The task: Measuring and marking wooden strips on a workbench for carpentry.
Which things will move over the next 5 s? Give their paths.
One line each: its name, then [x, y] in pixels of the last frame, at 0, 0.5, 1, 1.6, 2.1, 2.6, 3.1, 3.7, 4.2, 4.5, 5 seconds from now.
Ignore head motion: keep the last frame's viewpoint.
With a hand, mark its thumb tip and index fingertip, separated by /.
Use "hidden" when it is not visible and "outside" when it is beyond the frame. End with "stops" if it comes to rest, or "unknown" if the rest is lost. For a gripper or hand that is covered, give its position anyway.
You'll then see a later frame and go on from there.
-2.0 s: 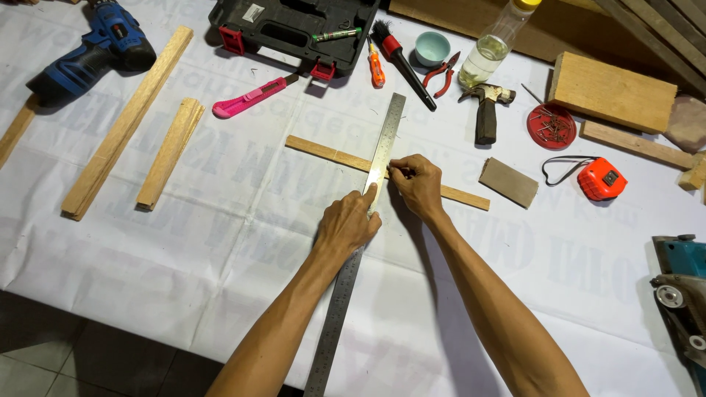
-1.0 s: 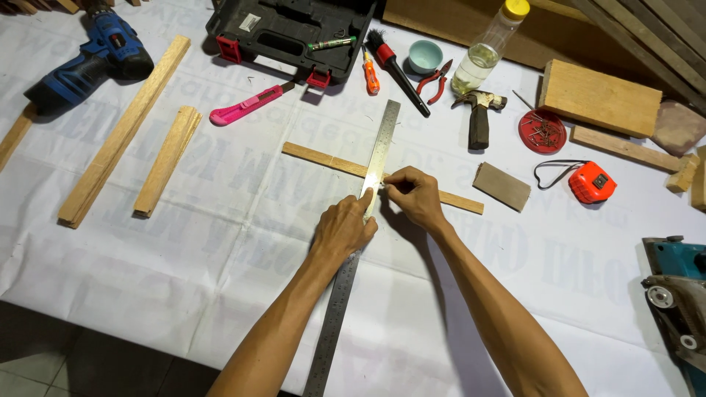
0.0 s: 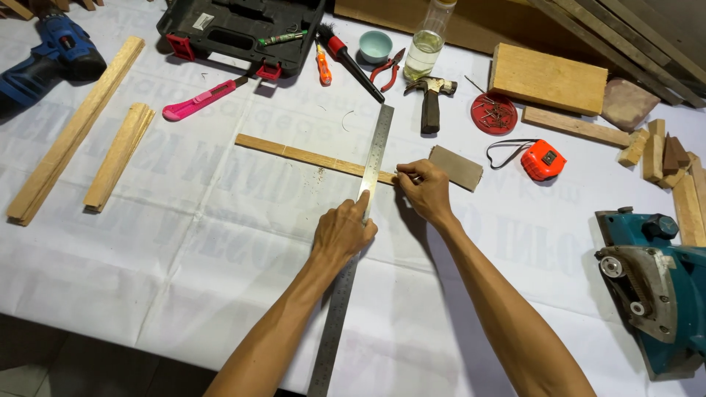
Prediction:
long steel ruler: [350, 262] [355, 264] [355, 264] [356, 265] [357, 265] [357, 265] [357, 264] [355, 264] [324, 248] [245, 230] [261, 118]
small white chalk piece: [396, 173] [389, 168] [386, 170] hidden hidden hidden [396, 173] [398, 193] hidden hidden hidden
left hand: [367, 222]/[363, 191] [372, 229]/[367, 199] [372, 229]/[368, 200] [373, 229]/[369, 199] [375, 229]/[370, 200] [375, 228]/[369, 199] [375, 227]/[369, 197] [374, 226]/[369, 196] [349, 236]/[363, 204] [319, 212]/[325, 174] [276, 134]/[283, 111]
right hand: [400, 172]/[399, 168] [393, 169]/[393, 165] [389, 169]/[388, 165] [390, 170]/[388, 165] [391, 176]/[388, 171] [389, 173]/[389, 169] [399, 173]/[396, 170] [405, 199]/[402, 185] [381, 202]/[367, 173] [359, 191]/[351, 171] [347, 145]/[353, 128]

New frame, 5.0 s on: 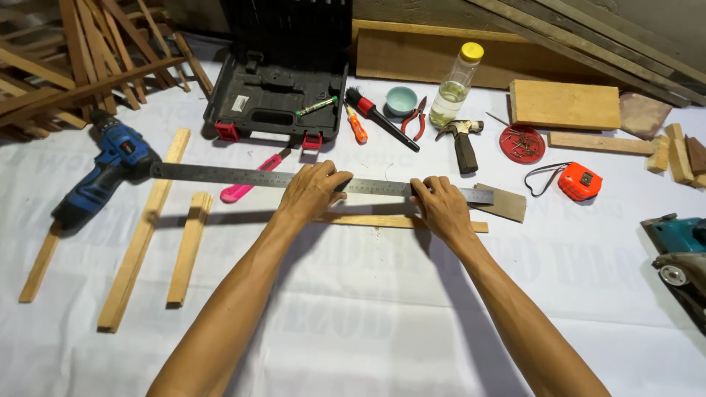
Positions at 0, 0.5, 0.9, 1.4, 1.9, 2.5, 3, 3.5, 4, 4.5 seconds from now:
long light wooden strip: [146, 224] [146, 224] [146, 224] [146, 224] [146, 224] [146, 224] [152, 211] [154, 209] [114, 183] [227, 186]
left hand: [344, 198]/[349, 176] [340, 195]/[343, 177] [327, 210]/[328, 193] [304, 267]/[301, 244] [230, 284]/[223, 266] [139, 224]/[127, 221] [152, 217]/[137, 218] [153, 213]/[140, 217] [104, 195]/[95, 191] [226, 200]/[220, 187]
right hand: [412, 197]/[415, 180] [404, 194]/[407, 179] [410, 214]/[412, 195] [369, 264]/[367, 240] [280, 260]/[263, 234] [169, 218]/[149, 190] [167, 193]/[145, 181] [158, 187]/[147, 180] [129, 172]/[109, 157] [242, 184]/[228, 166]

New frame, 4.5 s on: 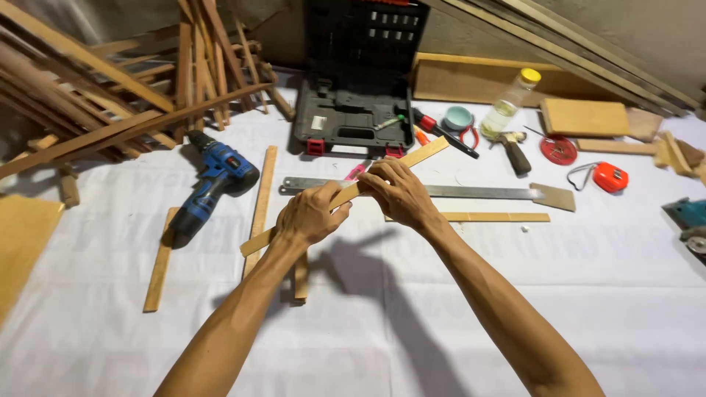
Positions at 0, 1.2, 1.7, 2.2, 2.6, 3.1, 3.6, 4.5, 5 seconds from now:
long light wooden strip: [347, 194] [515, 221] [482, 233] [470, 261] [472, 263] [472, 267] stops
small white chalk piece: [525, 228] [525, 228] [525, 228] [525, 228] [525, 228] [525, 228] [525, 228] [508, 234] [471, 245]
left hand: [348, 207]/[338, 196] [506, 231]/[503, 211] [474, 245]/[468, 231] [466, 271]/[462, 258] [455, 270]/[457, 262] [456, 271]/[456, 266] [451, 270]/[448, 265] [513, 232]/[505, 233] [474, 242]/[470, 245]
right hand: [366, 191]/[358, 175] [539, 230]/[542, 214] [514, 240]/[511, 227] [498, 271]/[497, 254] [501, 270]/[501, 259] [500, 274]/[498, 264] [512, 258]/[511, 249] [524, 237]/[527, 233] [480, 246]/[485, 241]

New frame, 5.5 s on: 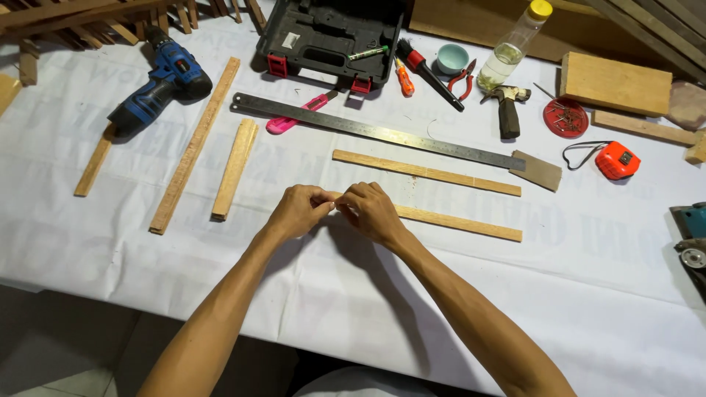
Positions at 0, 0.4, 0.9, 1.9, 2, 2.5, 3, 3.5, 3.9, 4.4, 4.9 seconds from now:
orange tape measure: [618, 161] [618, 161] [618, 161] [618, 161] [618, 161] [618, 161] [633, 169] [638, 170] [665, 170] [575, 174] [422, 206]
small white chalk piece: [334, 204] [308, 210] [309, 212] [301, 214] stops
left hand: [331, 205]/[331, 203] [304, 213]/[303, 211] [305, 211]/[296, 213] [503, 243]/[524, 217] [529, 242]/[543, 211] [614, 193]/[637, 159] [625, 183]/[661, 142] [633, 180]/[661, 147] [668, 187]/[687, 147] [597, 187]/[597, 166] [436, 198]/[427, 203]
right hand: [342, 210]/[338, 204] [311, 216]/[314, 212] [329, 216]/[333, 211] [573, 276]/[587, 259] [595, 266]/[609, 249] [670, 198]/[685, 182] [638, 187]/[676, 156] [641, 185]/[677, 158] [674, 189]/outside [593, 194]/[601, 167] [432, 211]/[436, 199]

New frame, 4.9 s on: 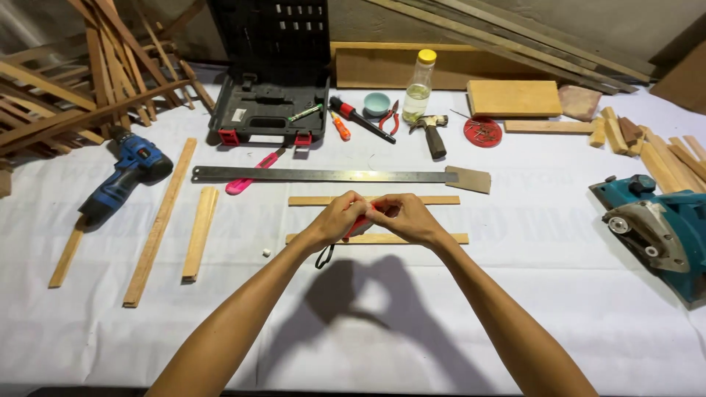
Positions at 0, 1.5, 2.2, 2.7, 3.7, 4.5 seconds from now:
orange tape measure: [364, 217] [399, 250] [369, 236] [382, 230] [326, 232] [329, 229]
left hand: [367, 204]/[364, 212] [416, 251]/[409, 255] [385, 235]/[370, 247] [397, 230]/[381, 241] [337, 236]/[333, 236] [334, 238]/[330, 243]
right hand: [368, 217]/[373, 208] [515, 250]/[507, 253] [431, 248]/[433, 231] [436, 253]/[444, 233] [397, 242]/[434, 250] [357, 235]/[364, 232]

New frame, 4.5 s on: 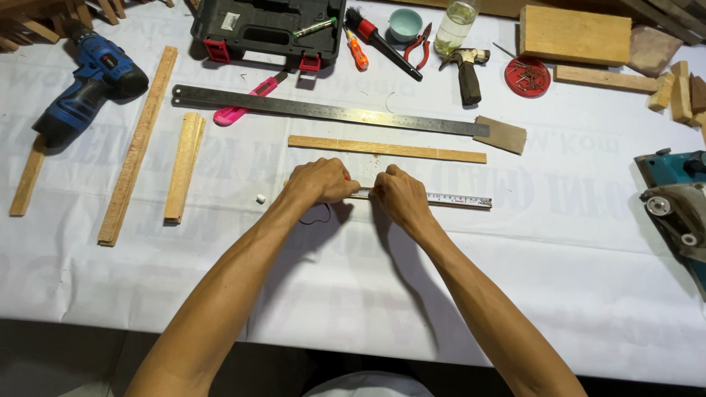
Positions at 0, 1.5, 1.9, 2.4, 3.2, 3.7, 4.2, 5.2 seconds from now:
orange tape measure: [342, 181] [270, 172] [273, 173] [272, 165] [263, 170] stops
small white chalk piece: [260, 198] [260, 198] [260, 198] [260, 198] [260, 198] [257, 193] [313, 204] hidden
left hand: [347, 193]/[342, 197] [279, 169]/[269, 185] [284, 173]/[274, 177] [295, 167]/[276, 161] [246, 196]/[238, 195] [240, 199]/[244, 192] [301, 209]/[305, 204] [431, 191]/[431, 183]
right hand: [372, 190]/[380, 188] [369, 185]/[379, 188] [370, 187]/[379, 189] [374, 189]/[382, 187] [263, 201]/[264, 192] [256, 197]/[261, 194] [307, 216]/[307, 210] [451, 212]/[452, 198]

